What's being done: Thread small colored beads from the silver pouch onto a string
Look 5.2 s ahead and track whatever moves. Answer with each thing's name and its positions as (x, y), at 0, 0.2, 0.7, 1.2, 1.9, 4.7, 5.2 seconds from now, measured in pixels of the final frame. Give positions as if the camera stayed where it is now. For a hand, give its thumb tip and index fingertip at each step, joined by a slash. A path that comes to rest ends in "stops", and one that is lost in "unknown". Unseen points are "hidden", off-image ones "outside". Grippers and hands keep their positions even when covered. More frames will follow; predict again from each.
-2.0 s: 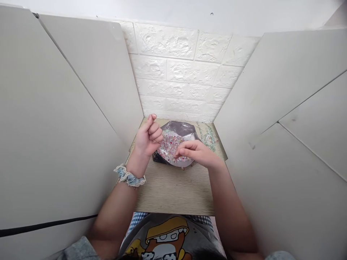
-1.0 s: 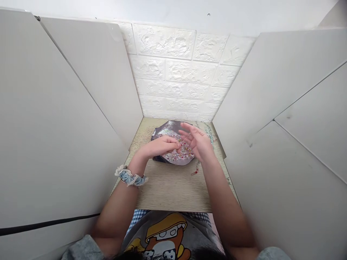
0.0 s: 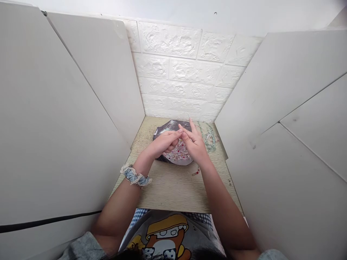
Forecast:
left hand: (183, 130)/(177, 142) (184, 133)/(182, 141) (178, 135)/(177, 141) (178, 125)/(185, 128) (183, 133)/(180, 139) (170, 126)/(171, 130) (169, 125)/(170, 129)
right hand: (183, 133)/(178, 126) (186, 132)/(181, 128) (192, 131)/(190, 131) (180, 138)/(175, 135) (195, 130)/(193, 131) unknown

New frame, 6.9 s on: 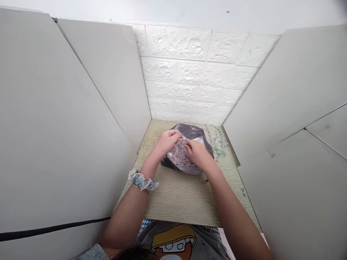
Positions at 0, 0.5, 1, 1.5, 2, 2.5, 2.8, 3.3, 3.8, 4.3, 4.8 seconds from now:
left hand: (183, 135)/(181, 139) (184, 130)/(184, 135) (187, 136)/(186, 140) (188, 137)/(188, 141) (190, 138)/(188, 142) (192, 139)/(191, 142) (192, 139)/(193, 142) (192, 140)/(192, 142) (191, 140)/(190, 144) stops
right hand: (186, 146)/(186, 151) (180, 147)/(175, 149) (185, 148)/(181, 148) (189, 140)/(191, 140) (192, 141)/(191, 137) (196, 139)/(194, 137) (198, 137)/(193, 136) (197, 139)/(194, 138) (195, 140)/(193, 137) stops

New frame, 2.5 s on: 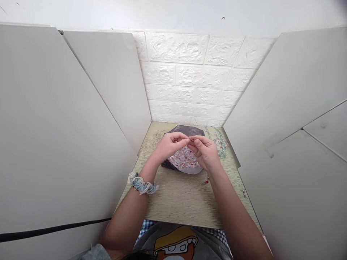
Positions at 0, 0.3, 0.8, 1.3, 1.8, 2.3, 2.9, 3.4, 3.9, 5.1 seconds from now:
thin clear string with colored beads: (208, 180) (207, 181) (206, 181) (205, 180) (205, 180) (204, 180) (205, 179) (206, 178) (204, 177) (207, 171)
left hand: (190, 140)/(190, 143) (191, 140)/(191, 143) (191, 141)/(191, 144) (190, 142)/(189, 145) (189, 142)/(188, 145) (189, 142)/(189, 145) (188, 141)/(188, 146) (188, 141)/(189, 146) (189, 141)/(188, 149) (180, 153)/(185, 163)
right hand: (195, 140)/(193, 138) (196, 139)/(192, 138) (195, 140)/(193, 139) (194, 141)/(192, 139) (193, 141)/(192, 139) (193, 141)/(192, 139) (191, 142)/(190, 139) (188, 144)/(188, 141) (190, 143)/(185, 143) (234, 129)/(231, 131)

